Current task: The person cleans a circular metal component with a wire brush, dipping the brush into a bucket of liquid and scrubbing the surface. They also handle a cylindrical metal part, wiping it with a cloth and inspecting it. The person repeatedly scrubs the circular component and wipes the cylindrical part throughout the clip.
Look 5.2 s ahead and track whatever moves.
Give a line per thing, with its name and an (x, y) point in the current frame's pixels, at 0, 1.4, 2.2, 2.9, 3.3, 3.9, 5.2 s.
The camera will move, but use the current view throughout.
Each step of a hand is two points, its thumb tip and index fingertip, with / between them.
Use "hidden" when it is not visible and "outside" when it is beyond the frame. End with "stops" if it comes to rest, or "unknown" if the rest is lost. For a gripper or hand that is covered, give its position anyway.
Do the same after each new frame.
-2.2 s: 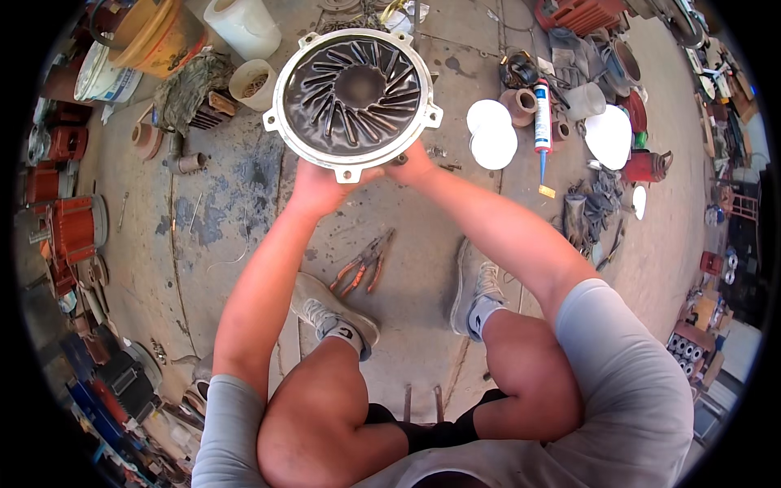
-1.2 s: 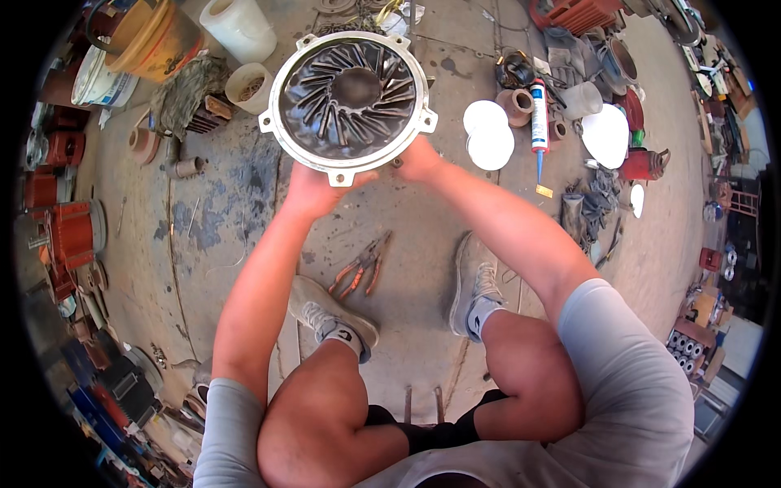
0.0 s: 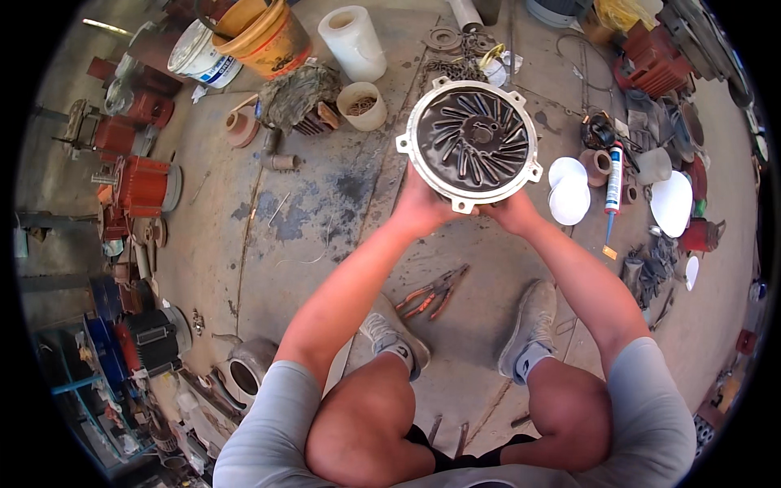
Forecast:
dirty gray rag: (663, 256) (679, 278) (716, 337) hidden hidden hidden (619, 292)
left hand: (476, 211)/(462, 159) (490, 430)/(499, 387) (541, 457)/(582, 419) (613, 473)/(657, 407) unknown
right hand: (478, 208)/(481, 176) (652, 281)/(674, 283) (723, 375)/(728, 374) unknown

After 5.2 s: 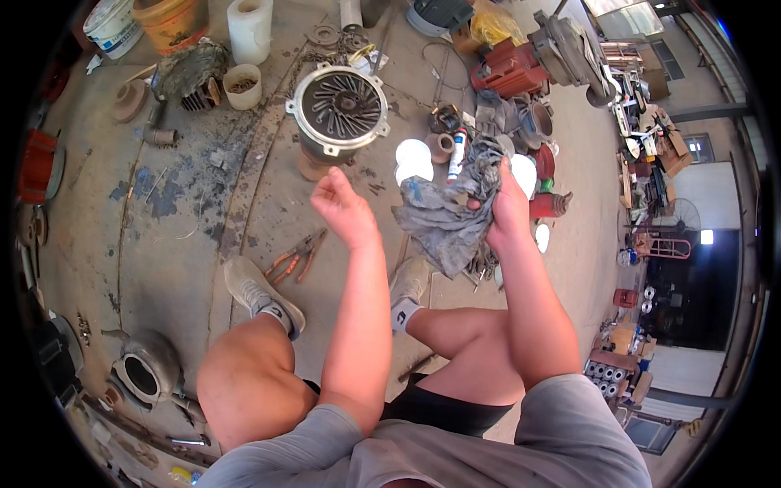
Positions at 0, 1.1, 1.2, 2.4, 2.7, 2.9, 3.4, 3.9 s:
dirty gray rag: (454, 210) (285, 88) (284, 88) (287, 96) (285, 95) (290, 84) (311, 63) (338, 56)
left hand: (335, 169)/(334, 178) (321, 131)/(297, 130) (319, 130)/(297, 130) (355, 153)/(276, 109) (350, 154)/(269, 107) (349, 153)/(264, 104) stops
right hand: (502, 159)/(482, 160) (320, 80)/(301, 92) (320, 81)/(301, 93) (320, 84)/(309, 98) (320, 82)/(309, 97) (324, 75)/(311, 89) (343, 63)/(324, 72) (369, 65)/(349, 67)

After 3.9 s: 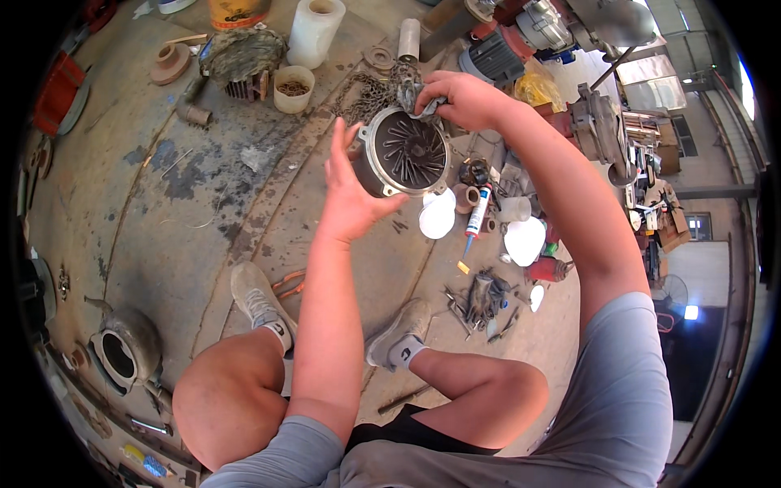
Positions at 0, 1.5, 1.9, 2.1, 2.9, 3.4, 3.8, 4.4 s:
dirty gray rag: (416, 95) (460, 150) (441, 222) (439, 222) (418, 242) (467, 279) (486, 224) (457, 187)
left hand: (403, 197)/(341, 121) (407, 199)/(344, 125) (406, 197)/(346, 127) (411, 198)/(347, 128) (400, 204)/(348, 134) (434, 223)/(437, 165) (479, 224)/(470, 214) (391, 218)/(332, 159)
right hand: (443, 113)/(423, 109) (464, 174)/(457, 152) (448, 204)/(452, 177) (442, 210)/(447, 186) (427, 223)/(435, 198) (472, 265)/(473, 216) (495, 231)/(510, 194) (443, 177)/(461, 141)

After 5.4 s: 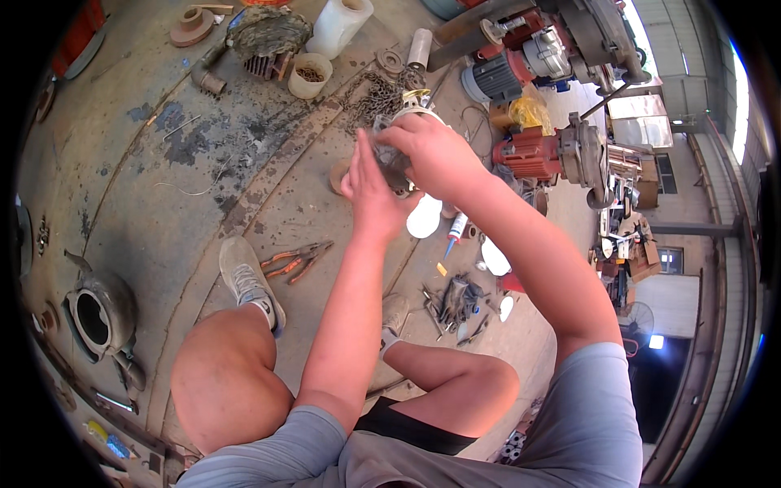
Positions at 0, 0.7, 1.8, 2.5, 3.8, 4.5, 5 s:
dirty gray rag: (393, 159) (402, 182) (403, 186) (411, 186) (401, 265) stops
left hand: (419, 195)/(361, 133) (420, 197)/(363, 139) (414, 192)/(365, 131) (417, 198)/(380, 139) (400, 193)/(377, 136) (416, 173)/(377, 139) (363, 155)/(358, 145)
right hand: (412, 162)/(386, 138) (427, 202)/(404, 184) (428, 207)/(429, 173) (430, 197)/(441, 169) (470, 186)/(440, 186) (486, 181)/(444, 173) (481, 180)/(436, 173)

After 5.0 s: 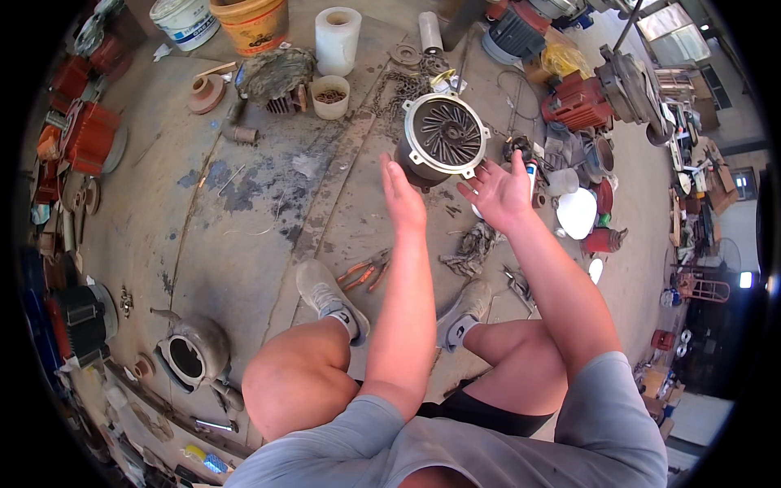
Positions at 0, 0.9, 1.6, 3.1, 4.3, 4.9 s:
left hand: (390, 161)/(388, 151) (392, 161)/(398, 146) (395, 171)/(397, 161) (519, 443)/(520, 418) (320, 471)/(318, 456) (122, 428)/(126, 391)
right hand: (517, 150)/(473, 154) (512, 151)/(466, 159) (516, 173)/(488, 189) (595, 406)/(592, 394) (590, 463)/(568, 466) (632, 404)/(613, 413)

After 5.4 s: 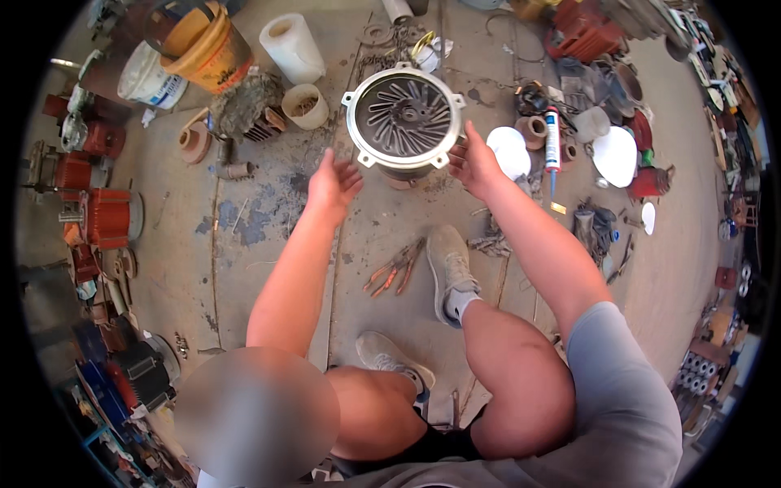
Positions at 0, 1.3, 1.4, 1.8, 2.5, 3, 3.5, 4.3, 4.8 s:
cylindrical metal pump housing with impeller: (404, 118) (396, 129) (396, 129) (382, 123) hidden hidden hidden (143, 71) (155, 73)
left hand: (328, 153)/(347, 159) (363, 160)/(381, 159) (362, 162)/(380, 160) (353, 171)/(373, 167) (128, 248)/(148, 221) unknown
right hand: (468, 122)/(448, 134) (434, 117)/(415, 125) (433, 117)/(414, 125) (426, 103)/(403, 114) (185, 84)/(179, 126) (54, 146)/(58, 170) (67, 116)/(70, 130) (175, 96)/(174, 100) (176, 92)/(176, 103)

